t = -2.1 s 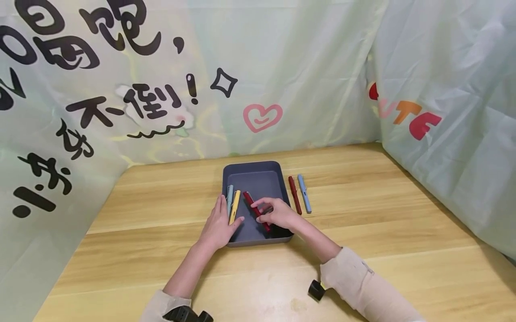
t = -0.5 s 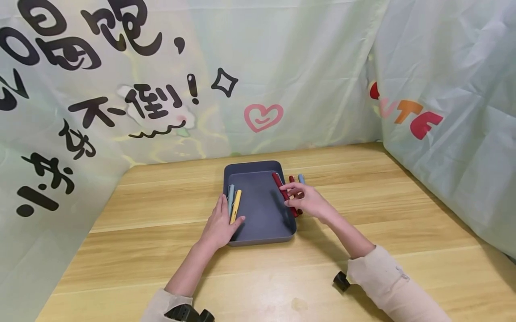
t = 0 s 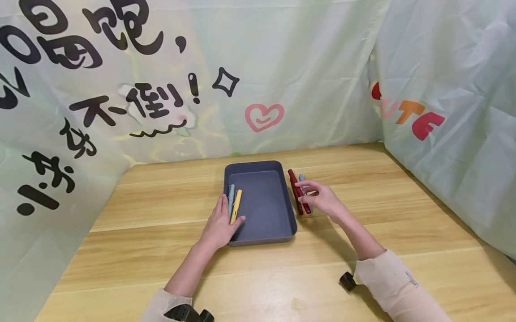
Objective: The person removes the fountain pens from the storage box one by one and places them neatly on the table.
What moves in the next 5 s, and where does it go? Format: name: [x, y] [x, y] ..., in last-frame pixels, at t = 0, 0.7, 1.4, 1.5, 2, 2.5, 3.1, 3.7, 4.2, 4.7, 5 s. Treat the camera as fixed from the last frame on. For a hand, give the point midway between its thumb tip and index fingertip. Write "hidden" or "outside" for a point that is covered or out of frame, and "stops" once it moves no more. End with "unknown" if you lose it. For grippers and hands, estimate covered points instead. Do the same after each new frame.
dark red fountain pen: [299, 191] [309, 188] [315, 192] stops
right hand: [302, 192] [312, 189] [319, 192] [319, 193] [320, 194] [320, 194] [320, 195] [321, 196] [322, 194] [318, 190] [306, 188]

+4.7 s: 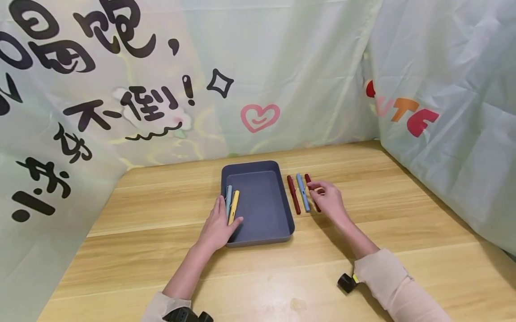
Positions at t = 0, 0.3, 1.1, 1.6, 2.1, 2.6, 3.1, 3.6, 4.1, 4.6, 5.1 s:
yellow fountain pen: [233, 208] [233, 208] [233, 208] [233, 208] [233, 212] [237, 212] [239, 212] [240, 211] [242, 209] [243, 209] [247, 210]
right hand: [314, 189] [302, 188] [250, 199] [237, 208] [236, 213] [236, 217] [239, 218] [240, 215] [242, 211] [245, 212] [248, 215]

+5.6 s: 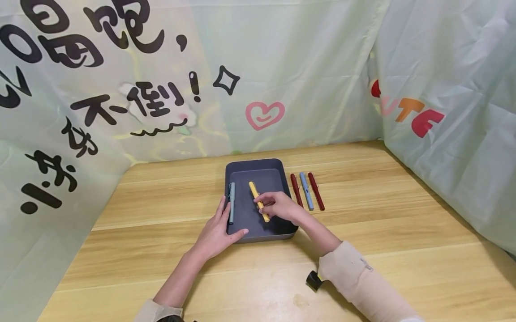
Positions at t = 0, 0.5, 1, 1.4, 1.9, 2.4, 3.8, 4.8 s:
yellow fountain pen: [259, 202] [272, 195] [293, 188] [306, 184] [320, 182] [325, 185] stops
right hand: [261, 208] [275, 201] [296, 193] [310, 188] [323, 186] [330, 188] [331, 193] [332, 193]

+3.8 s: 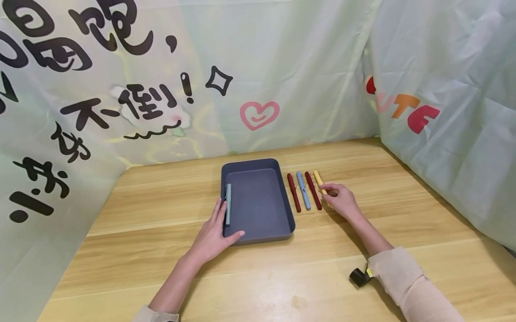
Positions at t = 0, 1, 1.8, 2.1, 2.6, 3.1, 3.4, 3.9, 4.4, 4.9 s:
right hand: [327, 192] [328, 193] [329, 193] [330, 191] [318, 188] [281, 194] [258, 199] [235, 201] [228, 207] [230, 210]

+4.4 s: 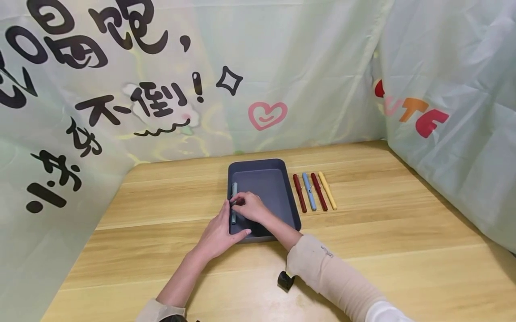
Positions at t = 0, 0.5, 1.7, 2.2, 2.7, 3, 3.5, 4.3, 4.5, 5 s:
gray-green fountain pen: [234, 203] [235, 203] [242, 202] [242, 201] [242, 201] [243, 199] [248, 196] [268, 189] [275, 186] [295, 184]
right hand: [235, 205] [237, 209] [242, 209] [243, 205] [243, 203] [243, 204] [249, 201] [271, 195] [278, 193] [298, 188]

